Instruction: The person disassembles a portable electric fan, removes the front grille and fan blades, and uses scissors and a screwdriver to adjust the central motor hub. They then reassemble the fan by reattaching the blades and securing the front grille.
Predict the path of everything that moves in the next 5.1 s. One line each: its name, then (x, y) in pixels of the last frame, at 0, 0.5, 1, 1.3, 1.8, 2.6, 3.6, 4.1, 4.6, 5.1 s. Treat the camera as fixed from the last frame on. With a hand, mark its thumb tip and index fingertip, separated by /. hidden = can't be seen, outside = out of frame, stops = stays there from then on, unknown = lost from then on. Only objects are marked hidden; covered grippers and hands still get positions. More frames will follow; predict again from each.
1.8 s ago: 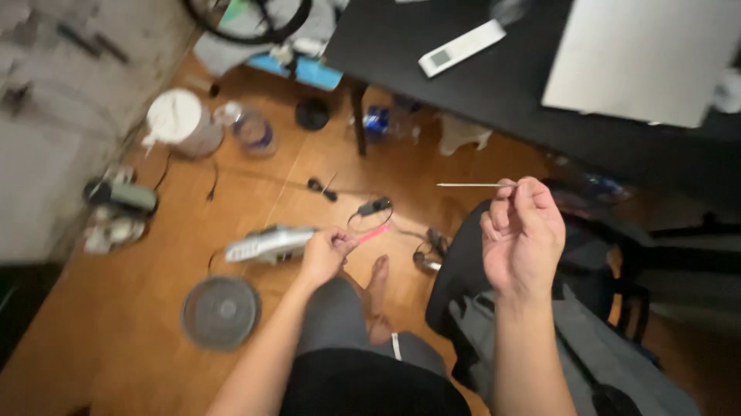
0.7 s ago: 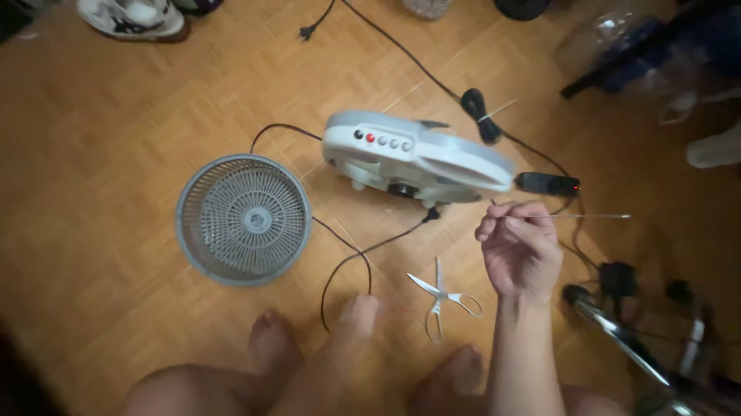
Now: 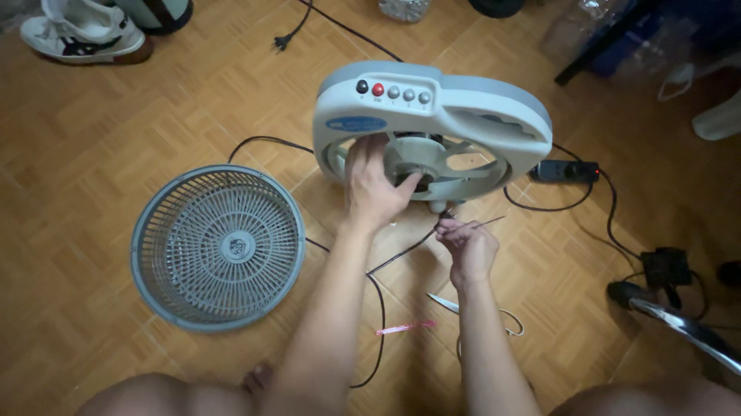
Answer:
white and grey box fan: (428, 136) (441, 131) (416, 134) (413, 142) (419, 152) (419, 151) (429, 153) (425, 154) (426, 152) (431, 155)
thin metal rod: (482, 223) (488, 224) (456, 225) (433, 195) (457, 169) (452, 163) (462, 162) (461, 165) stops
left hand: (418, 178)/(391, 137) (424, 187)/(414, 134) (437, 155)/(403, 129) (425, 132)/(405, 129) (406, 121)/(399, 131) (402, 115)/(402, 129) (411, 114)/(407, 129) (412, 116)/(405, 128) (414, 115)/(408, 127) (418, 117)/(414, 128)
right hand: (456, 235)/(459, 232) (464, 237)/(463, 235) (449, 243)/(443, 239) (441, 219)/(430, 212) (473, 188)/(470, 183) (468, 179)/(469, 178) (478, 182)/(477, 177) (477, 183)/(476, 179) (472, 184)/(472, 179) (468, 189)/(465, 187)

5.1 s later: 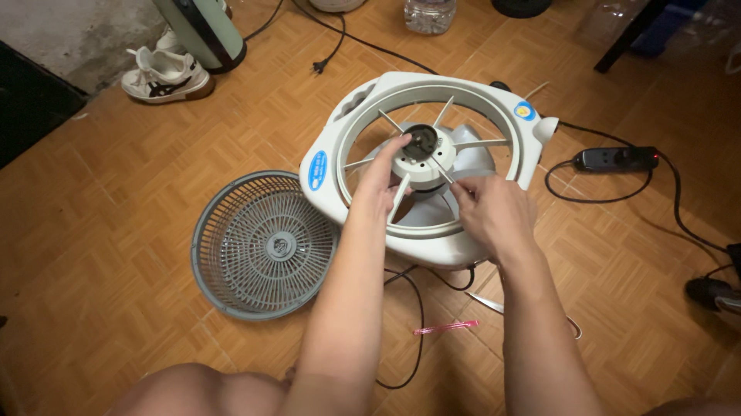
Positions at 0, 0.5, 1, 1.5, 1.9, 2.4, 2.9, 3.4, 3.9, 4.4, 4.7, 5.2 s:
white and grey box fan: (423, 165) (422, 163) (425, 162) (421, 148) (417, 132) (415, 112) (407, 97) (408, 88) (412, 100) (399, 116) (420, 119) (445, 113)
thin metal rod: (442, 171) (443, 168) (445, 167) (446, 155) (453, 147) (454, 133) (452, 130) (470, 126) (517, 140) (522, 154) (518, 152) (508, 158)
left hand: (406, 136)/(411, 147) (403, 135)/(408, 148) (408, 137)/(406, 143) (411, 129)/(406, 140) (409, 118)/(405, 128) (406, 100)/(392, 119) (391, 84)/(376, 107) (390, 74)/(377, 99) (442, 101)/(402, 110) (440, 137)/(409, 123) (449, 147)/(423, 121) (465, 146)/(434, 120)
right hand: (454, 187)/(456, 187) (454, 182)/(456, 181) (454, 181)/(456, 180) (462, 172)/(459, 164) (472, 166)/(465, 158) (478, 163)/(468, 152) (477, 161)/(468, 150) (494, 157)/(487, 144) (530, 163)/(526, 151) (530, 166)/(526, 160) (523, 164)/(518, 159) (517, 166)/(510, 163)

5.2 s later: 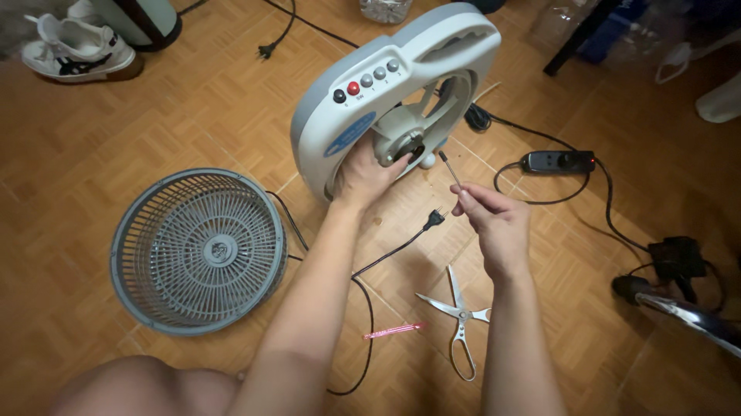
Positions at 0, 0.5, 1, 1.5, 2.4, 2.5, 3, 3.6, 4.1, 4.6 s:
grey basket-shaped fan grille: (199, 252) (199, 252) (199, 252) (199, 252) (199, 252) (199, 252) (181, 251) (183, 218) (192, 210) (196, 207)
thin metal rod: (453, 173) (452, 173) (464, 215) (472, 245) (463, 245) stops
left hand: (409, 158)/(378, 122) (428, 166)/(421, 148) (408, 162)/(412, 165) (394, 178)/(394, 171) (319, 276)/(316, 280) (274, 277)/(273, 284) (38, 238)/(36, 242) (79, 211)/(88, 216) (117, 183)/(112, 187) (140, 181)/(137, 184)
right hand: (462, 194)/(455, 188) (463, 193)/(458, 186) (470, 206)/(468, 201) (472, 259)/(477, 256) (315, 190)/(318, 201) (279, 211)/(284, 223) (223, 249)/(239, 246) (235, 223)/(247, 228) (241, 221)/(252, 227) (239, 227)/(250, 235)

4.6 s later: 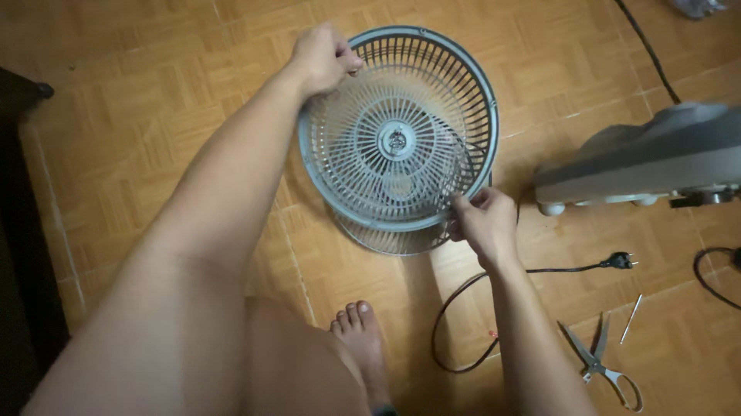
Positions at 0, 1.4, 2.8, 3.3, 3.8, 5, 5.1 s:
grey basket-shaped fan grille: (398, 131) (391, 148) (273, 130) (282, 133) (309, 83) stops
small round grey cap: (396, 140) (397, 155) (501, 231) (521, 227) (514, 236) (542, 241) (542, 241)
left hand: (359, 65)/(352, 66) (359, 79)/(348, 77) (301, 50)/(282, 50) (312, 49)/(291, 44) (452, 199)/(427, 206) (562, 208)/(567, 207) (569, 204)/(573, 203)
right hand: (455, 193)/(458, 206) (385, 170)/(399, 144) (499, 241)/(511, 228) (536, 226)/(519, 223) (528, 229)/(523, 236) (494, 243)/(494, 241) (514, 232)/(514, 233)

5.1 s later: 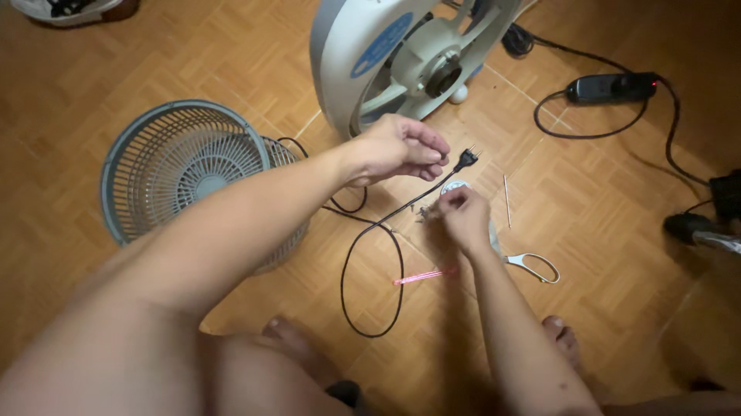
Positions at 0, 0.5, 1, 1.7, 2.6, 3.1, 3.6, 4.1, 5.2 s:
left hand: (436, 152)/(444, 150) (447, 132)/(449, 127) (431, 109)/(429, 100) (435, 80)/(435, 68) (439, 79)/(441, 65) (440, 78)/(442, 64) (430, 90)/(429, 79) (428, 98)/(428, 90) (430, 94)/(428, 82)
right hand: (442, 198)/(444, 199) (470, 134)/(467, 125) (442, 110)/(441, 101) (442, 101)/(438, 88) (440, 103)/(439, 87) (441, 99)/(443, 86) (451, 96)/(456, 88) (456, 84)/(457, 76) (454, 80)/(453, 75)

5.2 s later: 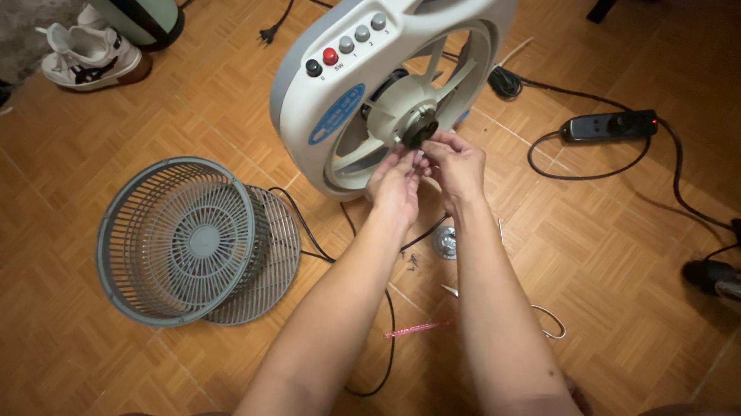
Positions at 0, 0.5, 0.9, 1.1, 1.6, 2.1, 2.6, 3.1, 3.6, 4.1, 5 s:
white and grey box fan: (390, 86) (390, 86) (390, 86) (390, 86) (390, 86) (402, 84) (417, 78) (431, 88) (422, 87) (455, 103) (453, 150)
left hand: (410, 154)/(408, 142) (411, 153)/(410, 143) (413, 152)/(412, 142) (412, 151)/(413, 141) (415, 153)/(413, 142) (415, 151)/(415, 142) (426, 156)/(424, 145) (435, 162)/(431, 151) (428, 161)/(424, 153) (401, 135)/(404, 132) (410, 142)/(413, 141)
right hand: (427, 142)/(426, 137) (428, 144)/(428, 137) (428, 144)/(427, 143) (428, 143)/(426, 144) (428, 144)/(435, 128) (421, 119)/(432, 132) (430, 119)/(447, 133) (493, 20)/outside outside (554, 16)/(580, 36) (546, 128)/(548, 131)

